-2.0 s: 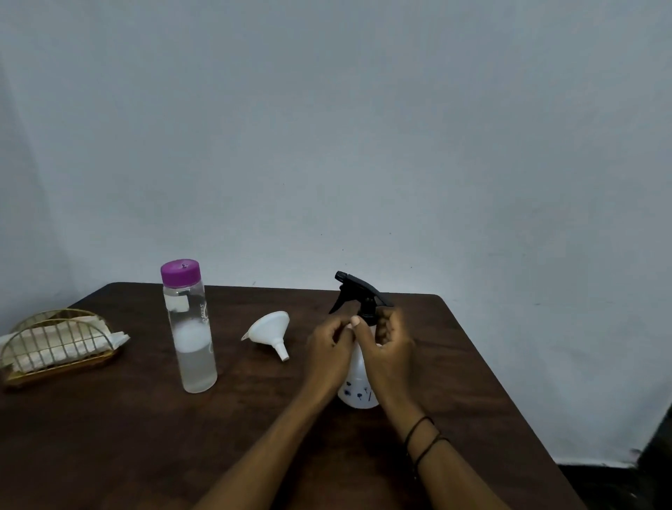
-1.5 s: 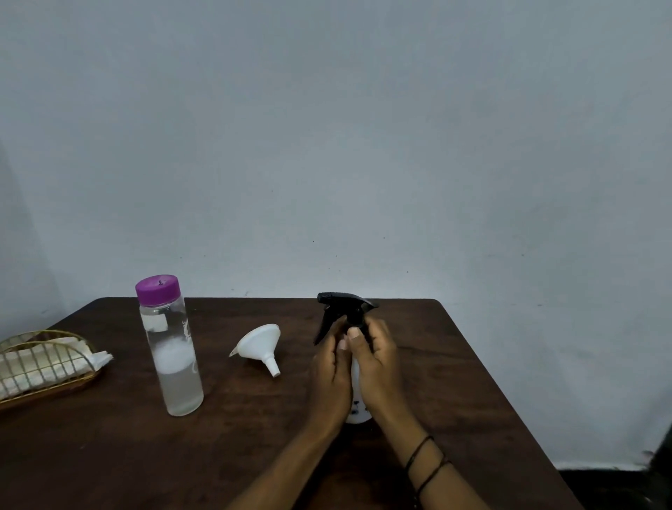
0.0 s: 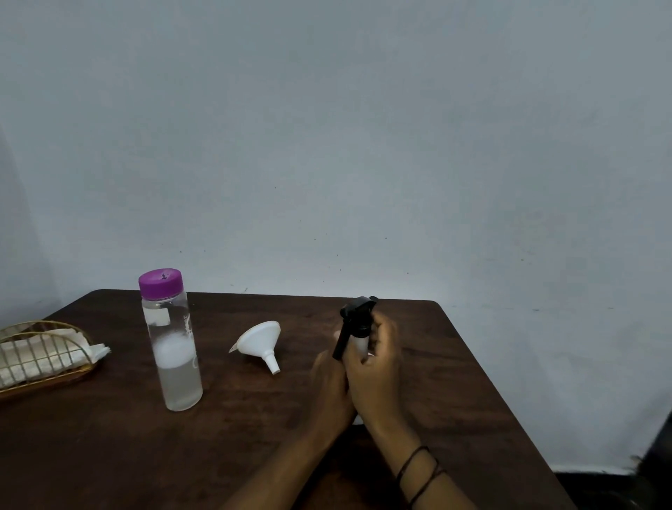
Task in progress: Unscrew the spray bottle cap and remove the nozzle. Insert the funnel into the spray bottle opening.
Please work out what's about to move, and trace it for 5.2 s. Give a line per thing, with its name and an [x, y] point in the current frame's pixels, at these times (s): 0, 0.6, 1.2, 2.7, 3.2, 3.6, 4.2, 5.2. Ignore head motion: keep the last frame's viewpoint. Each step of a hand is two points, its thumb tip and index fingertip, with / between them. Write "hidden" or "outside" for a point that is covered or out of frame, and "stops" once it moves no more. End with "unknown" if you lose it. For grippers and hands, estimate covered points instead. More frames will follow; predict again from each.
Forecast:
black spray nozzle with tube: [357, 317] [357, 315] [357, 302] [407, 350] [396, 353] [384, 357] stops
white plastic funnel: [259, 342] [259, 342] [259, 342] [259, 342] [259, 342] [262, 338] [266, 332] [356, 280]
left hand: [367, 361]/[372, 364] [369, 363]/[375, 366] [360, 343]/[353, 333] [364, 359]/[352, 340] [308, 318]/[301, 299] [245, 347]/[236, 324] [236, 339]/[236, 327] [317, 282]/[315, 271]
right hand: [347, 329]/[358, 310] [349, 332]/[354, 314] [357, 322]/[366, 303] [405, 352]/[425, 368] [336, 291]/[340, 288] [258, 352]/[267, 355] [272, 351]/[274, 346] [371, 302]/[384, 263]

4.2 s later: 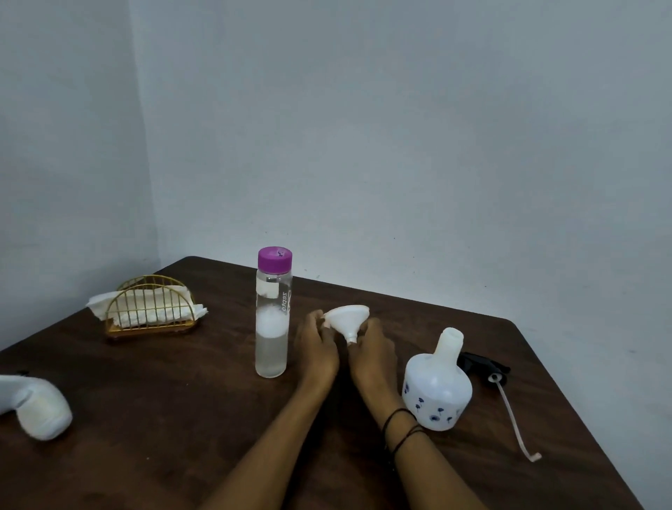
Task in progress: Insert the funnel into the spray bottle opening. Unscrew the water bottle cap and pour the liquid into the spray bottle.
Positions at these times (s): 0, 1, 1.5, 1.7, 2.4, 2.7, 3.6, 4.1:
white plastic funnel: [348, 320] [460, 285] [474, 296] [470, 300] [466, 311] stops
clear water bottle: [272, 324] [272, 324] [272, 324] [272, 324] [272, 324] [272, 324] [279, 312] [284, 314]
left hand: [323, 322]/[322, 310] [423, 280]/[425, 270] [435, 284]/[440, 274] [433, 289]/[440, 280] [394, 284]/[396, 259] [326, 264]/[329, 246] [293, 292]/[274, 263] [300, 291]/[280, 262]
right hand: [355, 339]/[358, 334] [474, 309]/[494, 273] [471, 323]/[494, 278] [466, 328]/[489, 282] [513, 308]/[520, 274] [377, 278]/[379, 255] [261, 263]/[286, 247] [266, 265]/[287, 242]

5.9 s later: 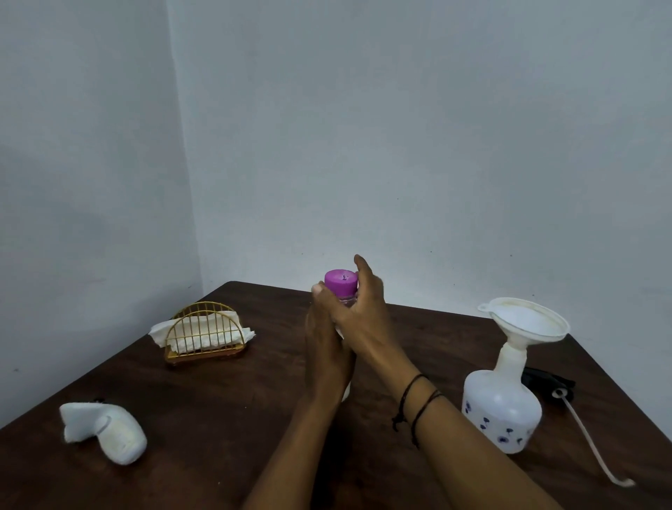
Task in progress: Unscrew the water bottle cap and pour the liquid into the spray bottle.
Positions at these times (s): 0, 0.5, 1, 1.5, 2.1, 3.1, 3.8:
clear water bottle: [338, 343] [340, 344] [342, 344] [341, 337] [341, 338] [604, 373] outside
purple bottle cap: [340, 282] [344, 283] [346, 281] [386, 290] [373, 367] stops
left hand: [354, 317]/[328, 289] [356, 315]/[335, 292] [354, 320]/[336, 290] [365, 310]/[326, 280] [342, 314]/[333, 291] [437, 304]/[443, 319] [481, 292]/[486, 332]
right hand: [320, 286]/[354, 254] [341, 285]/[359, 256] [327, 284]/[358, 260] [374, 292]/[384, 282] [369, 332]/[373, 317] [546, 324]/[582, 288] [609, 360]/[618, 342]

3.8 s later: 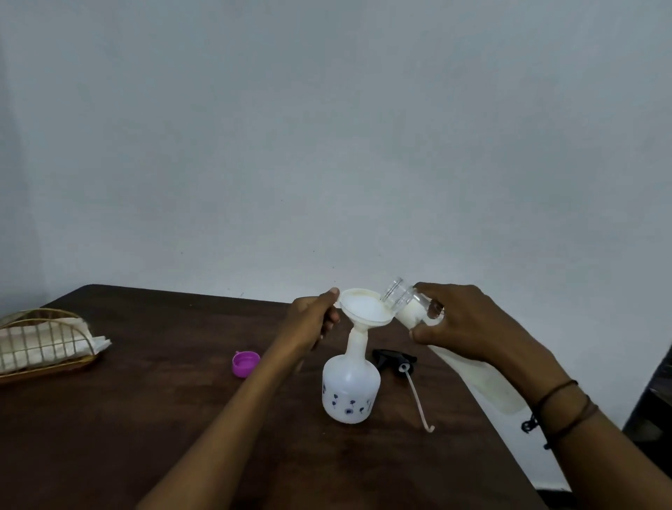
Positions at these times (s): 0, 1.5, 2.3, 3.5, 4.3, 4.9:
clear water bottle: [454, 345] [460, 330] [459, 326] [461, 314] [465, 279] [439, 249]
right hand: [416, 334]/[422, 320] [422, 330]/[419, 303] [419, 326]/[406, 284] [423, 322]/[415, 294] [425, 291]/[395, 275] [423, 273]/[396, 266]

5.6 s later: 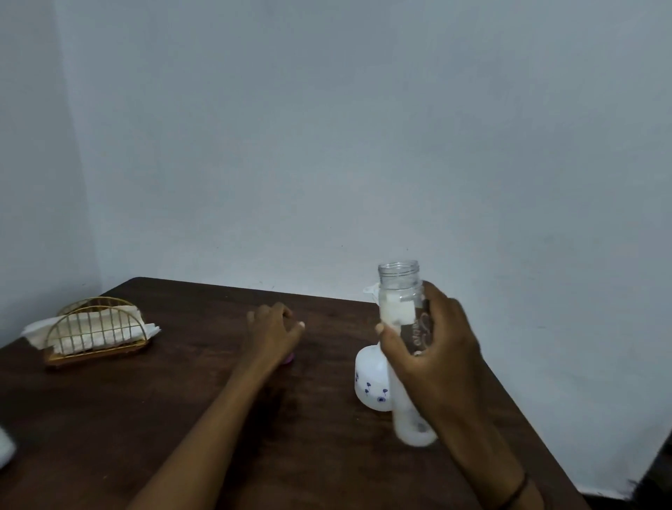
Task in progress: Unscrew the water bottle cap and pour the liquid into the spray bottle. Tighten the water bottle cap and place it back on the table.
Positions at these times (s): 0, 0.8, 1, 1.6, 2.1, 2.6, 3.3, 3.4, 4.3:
clear water bottle: [406, 352] [304, 346] [301, 346] [314, 350] [317, 353] [316, 353] [320, 355] [319, 355] [308, 355]
purple bottle cap: [288, 358] [281, 278] [299, 273] [313, 292] [317, 293] [316, 295] [319, 296] [319, 295] [312, 296]
left hand: [303, 321]/[290, 319] [293, 278]/[283, 270] [306, 276]/[295, 270] [332, 298]/[312, 284] [316, 285]/[310, 280] [307, 281]/[303, 268] [305, 284]/[300, 274] [321, 294]/[305, 276] [325, 309]/[322, 293]
right hand: [380, 327]/[408, 287] [299, 335]/[334, 300] [295, 337]/[327, 303] [302, 343]/[327, 303] [298, 344]/[322, 309] [299, 345]/[322, 309] [305, 343]/[328, 307] [306, 343]/[326, 308] [304, 345]/[321, 310]

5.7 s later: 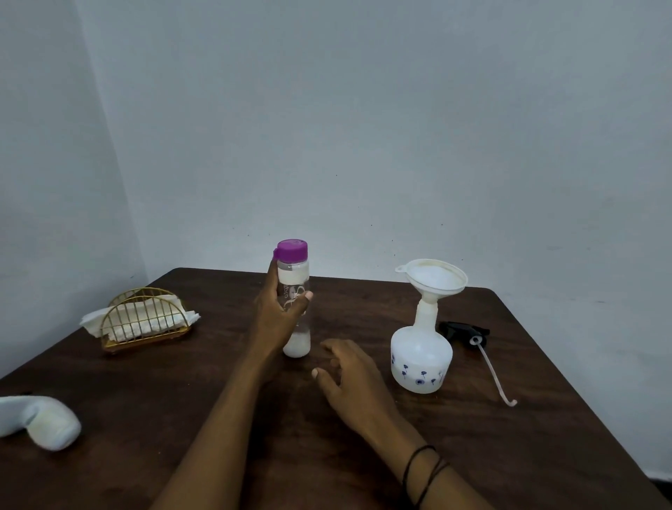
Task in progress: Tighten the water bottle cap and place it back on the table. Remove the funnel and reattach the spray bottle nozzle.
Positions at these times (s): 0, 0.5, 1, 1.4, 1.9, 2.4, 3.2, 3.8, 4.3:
black spray nozzle with tube: [465, 333] [465, 333] [465, 333] [465, 333] [465, 333] [465, 333] [465, 333] [465, 333] [489, 330]
white plastic funnel: [435, 280] [435, 280] [438, 276] [428, 255] [361, 286] [364, 314] [351, 332] [343, 330] [343, 330]
clear water bottle: [294, 307] [309, 294] stops
left hand: [312, 295]/[283, 256] [333, 270]/[339, 270] [400, 282]/[396, 258] [381, 263]/[387, 245] [326, 269]/[328, 273] [341, 295]/[346, 292] [332, 316]/[328, 307] [416, 327]/[408, 309] [432, 355]/[411, 317]
right hand: [314, 364]/[319, 337] [425, 293]/[424, 278] [444, 291]/[460, 274] [435, 285]/[459, 257] [376, 309]/[387, 284] [366, 334]/[391, 292] [366, 324]/[367, 299] [470, 325]/[474, 318] [457, 342]/[465, 326]

